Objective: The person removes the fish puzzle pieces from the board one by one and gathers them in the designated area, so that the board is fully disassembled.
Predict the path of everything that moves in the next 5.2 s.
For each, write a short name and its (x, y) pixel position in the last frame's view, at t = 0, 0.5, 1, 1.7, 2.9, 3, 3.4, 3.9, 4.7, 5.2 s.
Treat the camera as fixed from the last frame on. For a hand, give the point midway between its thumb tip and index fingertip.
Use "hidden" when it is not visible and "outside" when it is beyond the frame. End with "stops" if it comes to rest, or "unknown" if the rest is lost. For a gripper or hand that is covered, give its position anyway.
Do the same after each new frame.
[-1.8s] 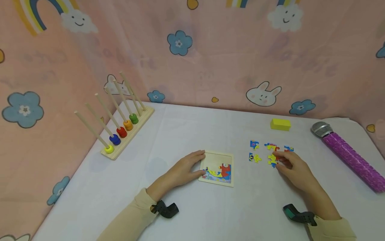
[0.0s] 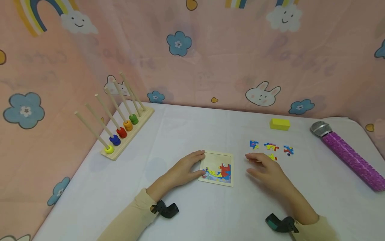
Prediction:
red fish-tail puzzle piece: (226, 169) (226, 169) (225, 169) (226, 169) (232, 164) (235, 163) (258, 160) (283, 161) (288, 164) (289, 164)
right hand: (250, 162) (231, 166) (228, 169) (229, 169) (238, 163) (240, 162) (262, 159) (288, 159) (292, 163) (294, 159)

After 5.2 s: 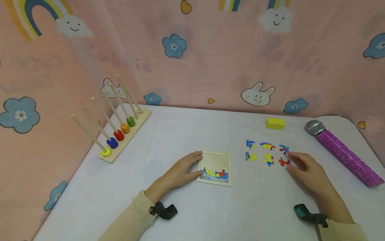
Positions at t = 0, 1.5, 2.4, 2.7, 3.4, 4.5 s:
left hand: (208, 164) (206, 172) stops
right hand: (290, 157) (218, 166) (208, 173) stops

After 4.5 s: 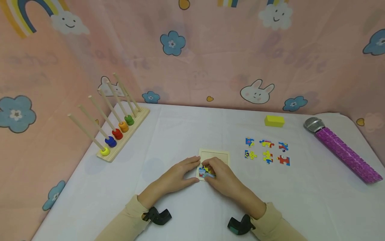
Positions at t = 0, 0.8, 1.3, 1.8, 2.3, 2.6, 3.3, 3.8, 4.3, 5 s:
light blue and yellow corner puzzle piece: (204, 171) (231, 166) (248, 167) stops
right hand: (209, 170) (236, 165) (253, 166) (253, 166) (252, 165) (242, 167) (218, 171) stops

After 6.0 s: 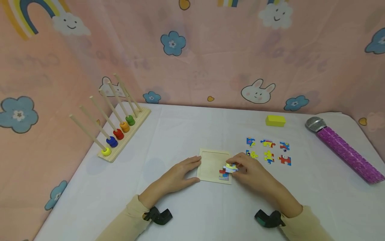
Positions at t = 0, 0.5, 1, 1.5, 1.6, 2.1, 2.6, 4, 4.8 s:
yellow and blue fish-belly puzzle piece: (230, 168) (263, 170) (269, 172) stops
right hand: (234, 167) (265, 169) (271, 171) (272, 170) (273, 169) (262, 169) (239, 172) (229, 173) (229, 172)

